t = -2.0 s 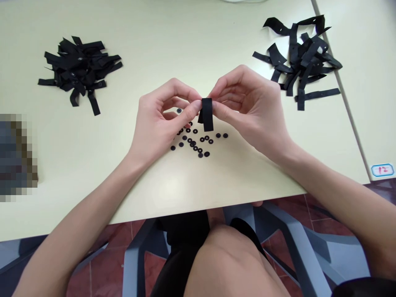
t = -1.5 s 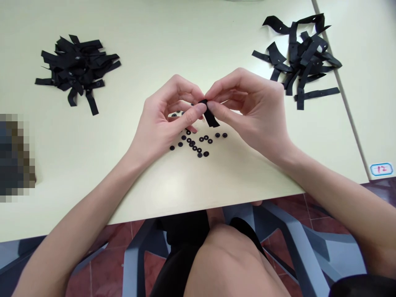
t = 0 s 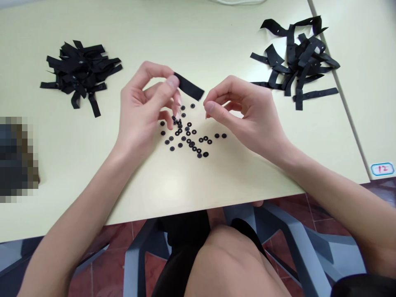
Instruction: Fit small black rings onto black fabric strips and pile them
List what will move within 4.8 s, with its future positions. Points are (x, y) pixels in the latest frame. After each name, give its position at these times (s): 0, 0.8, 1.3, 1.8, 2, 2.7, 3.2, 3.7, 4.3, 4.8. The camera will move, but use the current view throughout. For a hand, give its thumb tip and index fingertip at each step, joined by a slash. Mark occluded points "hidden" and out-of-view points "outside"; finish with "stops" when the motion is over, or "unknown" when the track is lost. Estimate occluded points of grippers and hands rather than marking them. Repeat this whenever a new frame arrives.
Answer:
black fabric strip: (266, 85) (266, 85) (264, 85) (237, 90) (225, 113) (182, 89) (199, 117) (199, 126) (197, 118) (187, 114)
small black ring: (224, 135) (224, 135) (224, 135) (224, 135) (224, 135) (224, 135) (223, 138) (227, 101) hidden hidden
left hand: (180, 82)/(175, 84) (52, 59)/(73, 90) (94, 61)/(79, 31) (179, 81)/(175, 78) (214, 113)/(199, 96) (180, 75)/(167, 90) (201, 95)/(190, 103) (197, 94)/(185, 103) (193, 92)/(181, 98) (108, 130)/(93, 113)
right hand: (200, 109)/(208, 110) (198, 116)/(206, 119) (261, 83)/(271, 81) (235, 93)/(237, 92) (215, 107)/(221, 104) (233, 125)/(227, 125) (227, 135)/(227, 140) (232, 84)/(233, 94) (201, 95)/(201, 103) (195, 112)/(195, 117)

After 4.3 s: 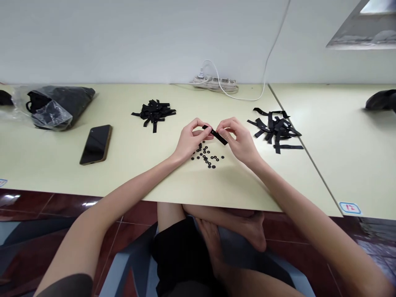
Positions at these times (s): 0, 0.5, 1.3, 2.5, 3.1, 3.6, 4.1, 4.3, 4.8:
black fabric strip: (215, 134) (212, 132) (210, 134) (207, 136) (216, 136) (213, 135) stops
left hand: (215, 127)/(207, 130) (167, 136)/(162, 128) (154, 150)/(148, 138) (214, 138)/(213, 142) (214, 136)/(211, 139) stops
right hand: (218, 129)/(217, 133) (214, 136)/(213, 140) (212, 137)/(213, 140) (212, 136)/(212, 140) (227, 123)/(226, 124) (216, 137)/(218, 138) stops

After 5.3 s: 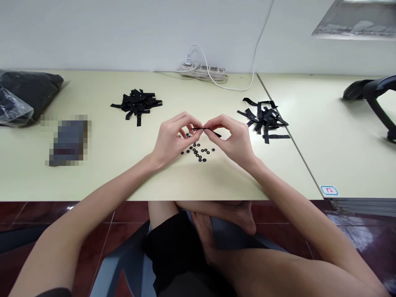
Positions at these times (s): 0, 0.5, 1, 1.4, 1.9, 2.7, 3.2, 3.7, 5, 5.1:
black fabric strip: (204, 129) (204, 130) (204, 132) (197, 125) (199, 126) (203, 127) (201, 134) (201, 138) (206, 130) (206, 130)
small black ring: hidden hidden hidden hidden (196, 144) (210, 123) (205, 130) hidden hidden hidden
left hand: (202, 131)/(202, 131) (204, 133)/(205, 130) (202, 133)/(203, 131) (197, 124)/(196, 123) (199, 126)/(197, 125) (199, 130)/(199, 130) (200, 135)/(201, 132) (201, 137)/(200, 136) (208, 129)/(201, 138) (210, 131)/(205, 137)
right hand: (206, 130)/(205, 132) (211, 129)/(207, 132) (209, 131)/(205, 132) (203, 147)/(201, 149) (198, 144)/(196, 146) (207, 125)/(208, 125) (203, 131)/(205, 133) (202, 131)/(203, 134) (210, 124)/(215, 122) (209, 125)/(214, 123)

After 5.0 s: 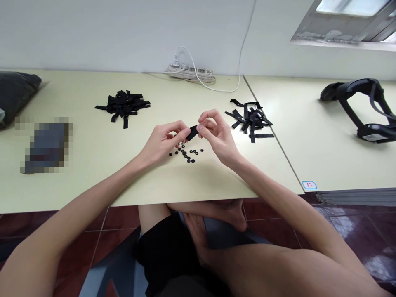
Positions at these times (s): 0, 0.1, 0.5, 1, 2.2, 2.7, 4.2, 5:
black fabric strip: (192, 132) (193, 132) (192, 131) (190, 129) (193, 133) (195, 130) (190, 130) (137, 93)
left hand: (194, 131)/(189, 140) (196, 133)/(192, 138) (200, 135)/(192, 138) (196, 133)/(190, 137) (196, 134)/(193, 137) (192, 130)/(188, 132) (191, 134)/(189, 133) (140, 96)/(136, 99)
right hand: (196, 126)/(201, 124) (195, 127)/(200, 125) (192, 130)/(199, 129) (191, 131)/(197, 130) (197, 126)/(192, 130) (199, 128)/(194, 133) (191, 126)/(193, 128) (222, 109)/(219, 111)

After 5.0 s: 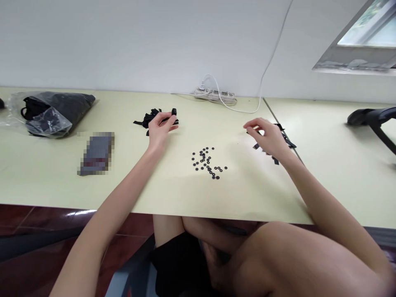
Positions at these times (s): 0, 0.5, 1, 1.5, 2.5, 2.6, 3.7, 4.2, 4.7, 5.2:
black fabric strip: (174, 114) (155, 113) (163, 117) hidden hidden hidden hidden hidden hidden hidden
black fabric strip: hidden hidden (254, 136) (255, 133) (223, 155) (223, 154) (218, 146) (220, 146) (224, 146) (225, 145)
small black ring: (225, 167) (225, 167) (225, 167) (225, 167) (225, 167) (225, 167) (224, 163) (226, 154) (224, 153) (224, 151)
left hand: (177, 116)/(172, 118) (158, 108)/(155, 117) (167, 114)/(173, 126) (197, 131)/(196, 133) (224, 157)/(218, 156) (223, 157)/(218, 156) (218, 153)/(220, 145) (220, 156)/(221, 146) (225, 157)/(226, 147) (226, 158)/(228, 147)
right hand: (248, 130)/(245, 131) (249, 139)/(245, 139) (257, 138)/(257, 139) (260, 133)/(256, 134) (223, 153)/(225, 152) (225, 151)/(228, 149) (226, 161)/(227, 167) (224, 155)/(225, 154) (222, 154)/(225, 154) (223, 151)/(228, 153)

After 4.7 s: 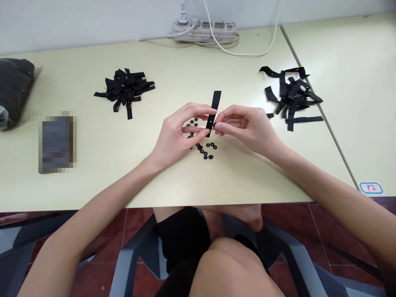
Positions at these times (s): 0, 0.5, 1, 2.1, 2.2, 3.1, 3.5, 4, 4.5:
black fabric strip: (213, 114) (215, 113) (219, 114) (209, 124) (208, 124) (211, 135) (211, 134) (216, 140) (218, 137)
small black ring: (208, 144) (208, 144) (208, 144) (208, 144) (208, 144) (215, 128) (212, 131) hidden hidden
left hand: (215, 131)/(217, 115) (216, 132)/(219, 115) (219, 135)/(224, 118) (207, 123)/(206, 123) (205, 122)/(204, 122) (205, 130)/(207, 130) (206, 132)/(204, 133) (209, 135)/(208, 134) (213, 136)/(208, 131)
right hand: (211, 127)/(216, 126) (211, 123)/(220, 124) (210, 124)/(214, 125) (211, 137)/(209, 138) (212, 143)/(211, 145) (213, 128)/(217, 128) (211, 134)/(212, 134) (211, 133)/(212, 131) (212, 133)/(217, 130)

